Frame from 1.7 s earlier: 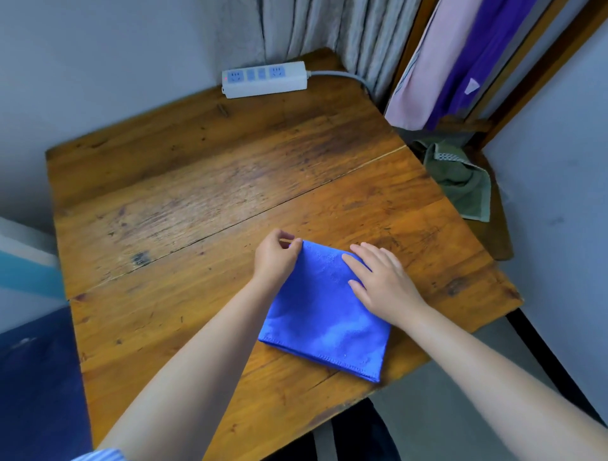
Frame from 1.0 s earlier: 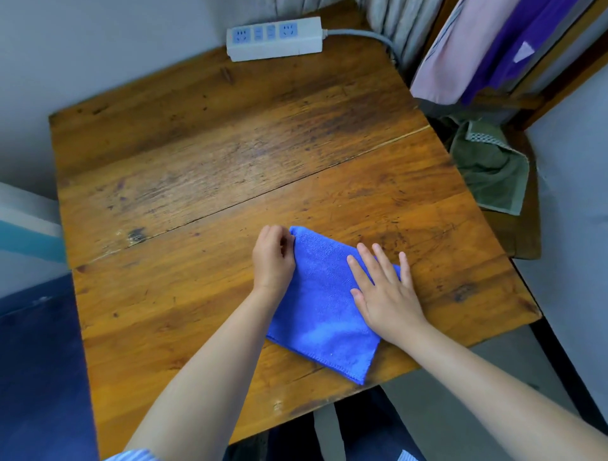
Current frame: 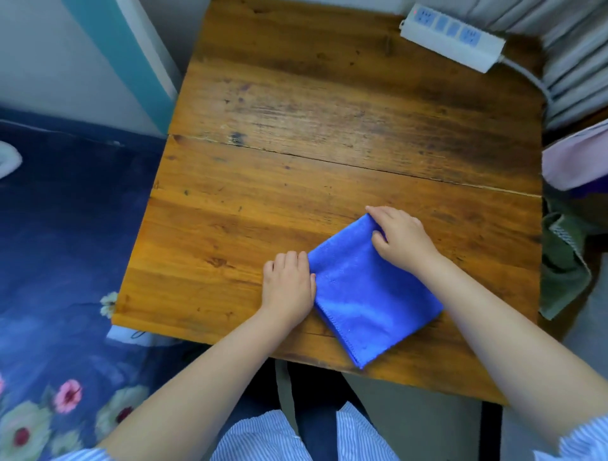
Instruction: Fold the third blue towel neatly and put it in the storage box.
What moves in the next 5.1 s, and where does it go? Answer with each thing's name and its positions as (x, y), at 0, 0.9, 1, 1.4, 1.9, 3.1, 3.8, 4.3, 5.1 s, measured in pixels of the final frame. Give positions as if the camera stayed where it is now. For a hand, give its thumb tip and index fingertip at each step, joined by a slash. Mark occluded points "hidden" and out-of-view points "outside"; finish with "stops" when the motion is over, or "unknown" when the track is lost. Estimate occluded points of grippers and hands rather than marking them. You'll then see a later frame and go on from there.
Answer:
blue towel: (373, 290) (58, 396) outside hidden hidden outside outside outside outside
left hand: (313, 275)/(301, 258) outside outside unknown
right hand: (373, 228)/(365, 203) (121, 360)/(91, 347) outside outside unknown

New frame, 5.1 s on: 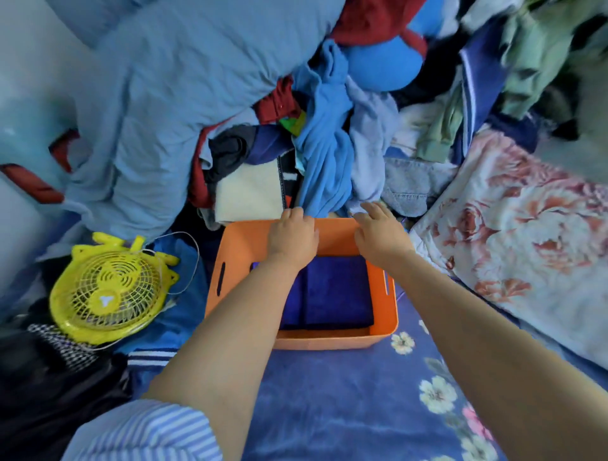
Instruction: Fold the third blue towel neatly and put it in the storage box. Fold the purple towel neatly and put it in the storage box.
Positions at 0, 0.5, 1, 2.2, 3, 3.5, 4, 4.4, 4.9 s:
left hand: (313, 224)/(304, 218) (389, 377)/(371, 334) unknown
right hand: (360, 224)/(355, 211) (585, 387)/(526, 304) unknown

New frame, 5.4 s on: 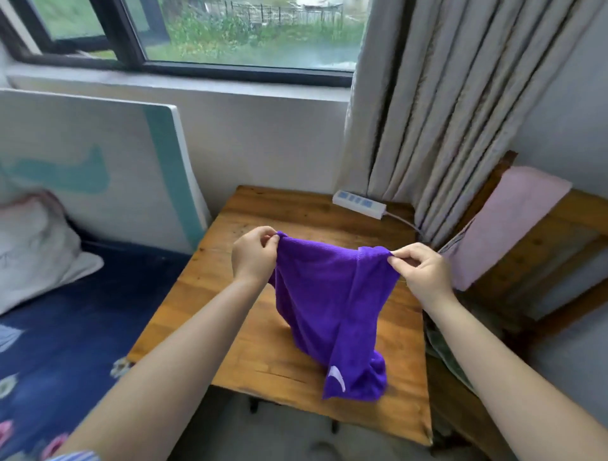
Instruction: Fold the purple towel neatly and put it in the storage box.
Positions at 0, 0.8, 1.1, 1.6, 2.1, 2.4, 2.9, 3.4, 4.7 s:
purple towel: (334, 306) (321, 349) (320, 350) (307, 302) (292, 221) (287, 279) (287, 241) (289, 167) (289, 335)
left hand: (272, 234)/(276, 233) (275, 335)/(268, 338) (263, 341)/(260, 337) (212, 236)/(219, 248) (197, 178)/(203, 190) (210, 247)/(206, 255) (232, 172)/(232, 174) (210, 127)/(213, 127) (242, 281)/(240, 285)
right hand: (390, 260)/(387, 258) (347, 307)/(351, 313) (347, 315)/(349, 319) (369, 251)/(368, 247) (347, 215)/(345, 214) (350, 276)/(352, 278) (336, 177)/(336, 182) (339, 144)/(340, 148) (340, 295)/(340, 300)

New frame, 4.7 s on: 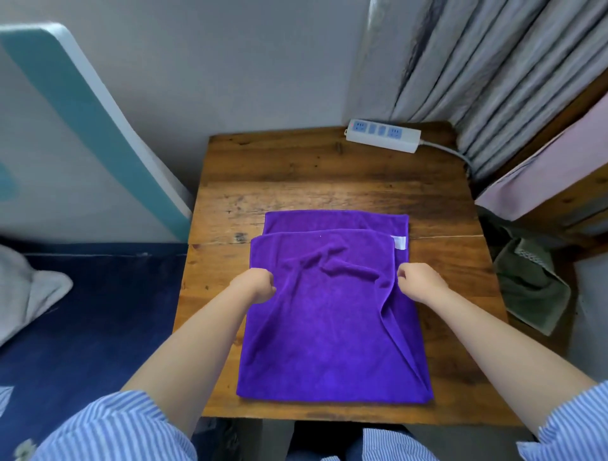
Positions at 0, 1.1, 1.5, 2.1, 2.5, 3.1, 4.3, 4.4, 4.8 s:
purple towel: (333, 314) (333, 305) (339, 296) (337, 291) (337, 292) (333, 287) (315, 229) (313, 203) (319, 175)
left hand: (272, 284)/(267, 286) (268, 241)/(269, 238) (277, 208)/(284, 207) (275, 212)/(275, 213) (268, 207)/(268, 209) (233, 196)/(237, 198) (172, 137)/(178, 135) (163, 111)/(170, 108) (189, 184)/(192, 181)
right hand: (403, 275)/(400, 278) (394, 235)/(394, 233) (412, 218)/(411, 216) (402, 219)/(401, 222) (409, 213)/(410, 214) (438, 199)/(429, 195) (477, 134)/(463, 120) (482, 107)/(468, 92) (457, 181)/(444, 171)

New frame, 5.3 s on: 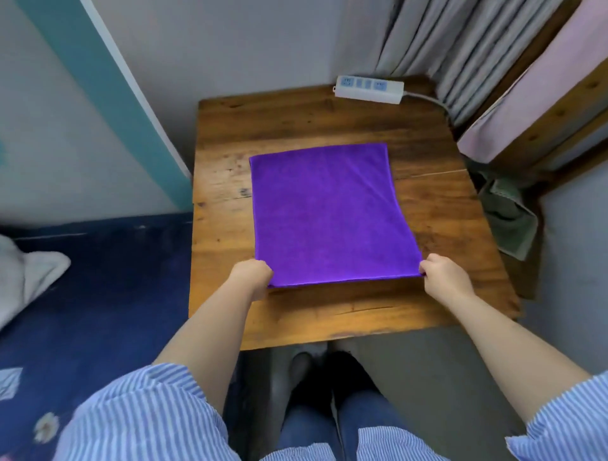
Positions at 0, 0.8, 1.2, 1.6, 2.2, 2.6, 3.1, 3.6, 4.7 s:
purple towel: (331, 217) (332, 243) (332, 243) (332, 243) (332, 243) (332, 243) (332, 240) (336, 239) (338, 271)
left hand: (257, 277)/(260, 275) (279, 260)/(277, 255) (302, 206)/(295, 199) (304, 198)/(294, 181) (298, 186)/(286, 178) (278, 180)/(274, 168) (262, 174)/(269, 164) (252, 195)/(252, 193) (247, 335)/(257, 321)
right hand: (431, 271)/(423, 270) (399, 251)/(399, 248) (361, 200)/(359, 184) (354, 206)/(355, 186) (361, 178)/(369, 161) (363, 177)/(363, 161) (385, 165)/(380, 158) (406, 180)/(402, 179) (441, 310)/(434, 303)

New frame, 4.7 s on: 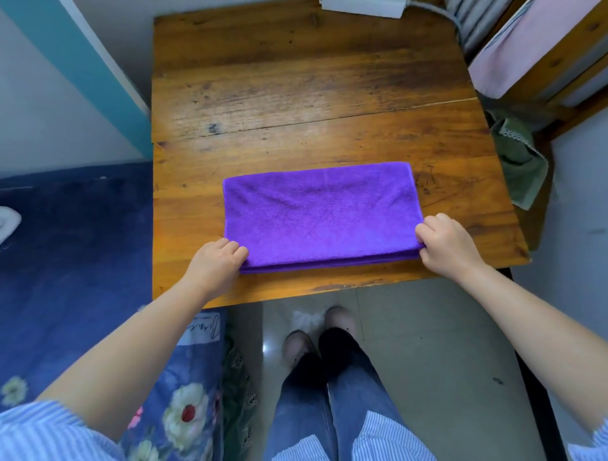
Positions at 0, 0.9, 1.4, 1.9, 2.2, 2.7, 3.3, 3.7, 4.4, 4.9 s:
purple towel: (323, 217) (322, 225) (321, 224) (321, 224) (321, 224) (321, 224) (332, 222) (364, 224) (396, 177) (415, 156)
left hand: (219, 289)/(228, 274) (247, 273)/(244, 278) (295, 208)/(290, 184) (263, 206)/(243, 183) (279, 231)/(261, 202) (283, 246)/(267, 217) (341, 203)/(336, 177) (367, 157)/(370, 132) (380, 84)/(384, 82) (373, 110)/(376, 105)
right hand: (441, 258)/(433, 249) (414, 260)/(410, 262) (313, 203)/(309, 179) (376, 192)/(385, 169) (369, 215)/(381, 190) (398, 253)/(422, 235) (415, 249)/(422, 236) (449, 178)/(447, 169) (452, 94)/(455, 92) (483, 117)/(478, 113)

